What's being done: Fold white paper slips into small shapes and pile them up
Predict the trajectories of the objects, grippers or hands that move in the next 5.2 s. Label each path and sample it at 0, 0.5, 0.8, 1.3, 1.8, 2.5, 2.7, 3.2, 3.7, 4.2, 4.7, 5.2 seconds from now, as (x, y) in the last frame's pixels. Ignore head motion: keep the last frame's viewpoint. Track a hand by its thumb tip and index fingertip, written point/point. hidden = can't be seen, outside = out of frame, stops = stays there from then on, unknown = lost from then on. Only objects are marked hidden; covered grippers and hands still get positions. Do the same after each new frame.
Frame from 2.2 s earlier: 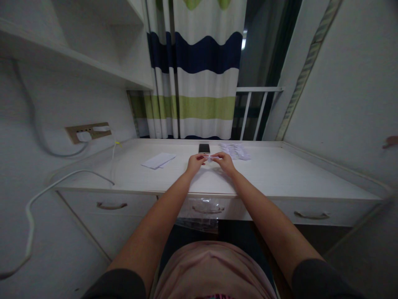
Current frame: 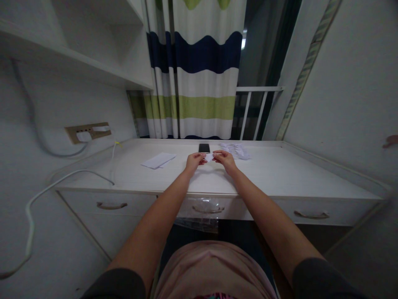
left hand: (207, 154)/(206, 156) (207, 154)/(206, 155) (206, 155)/(206, 156) (211, 160)/(208, 158) (210, 158)/(208, 157) (210, 159)/(208, 157) (210, 158)/(208, 159) (211, 159)/(209, 160) (213, 161)/(209, 160) (211, 161)/(209, 159) (208, 159)/(209, 155) (205, 156)/(206, 156)

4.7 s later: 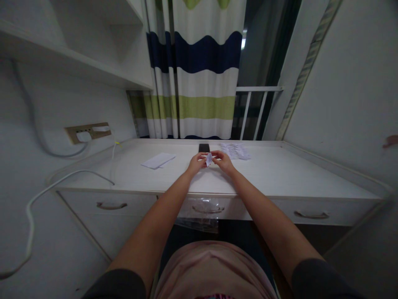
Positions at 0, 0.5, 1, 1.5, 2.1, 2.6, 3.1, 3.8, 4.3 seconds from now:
left hand: (208, 159)/(209, 155) (205, 156)/(206, 156) (208, 159)/(206, 155) (209, 162)/(207, 155) (211, 163)/(209, 159) (212, 165)/(209, 160) (212, 159)/(210, 163) (209, 158)/(208, 161) (209, 158)/(208, 161)
right hand: (210, 158)/(209, 154) (210, 158)/(208, 157) (210, 160)/(208, 158) (209, 160)/(209, 157) (209, 160)/(209, 159) (209, 160)/(211, 162) (209, 160)/(211, 162) (208, 160)/(210, 160) (209, 160)/(210, 158)

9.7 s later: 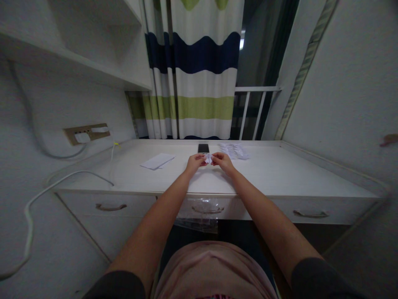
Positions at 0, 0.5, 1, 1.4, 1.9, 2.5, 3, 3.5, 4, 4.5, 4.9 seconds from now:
left hand: (208, 158)/(206, 157) (207, 158)/(206, 155) (208, 157)/(208, 157) (209, 159)/(208, 160) (209, 157)/(207, 159) (205, 154)/(203, 155) (201, 151)/(201, 152) (200, 151)/(199, 152) (208, 157)/(205, 154) stops

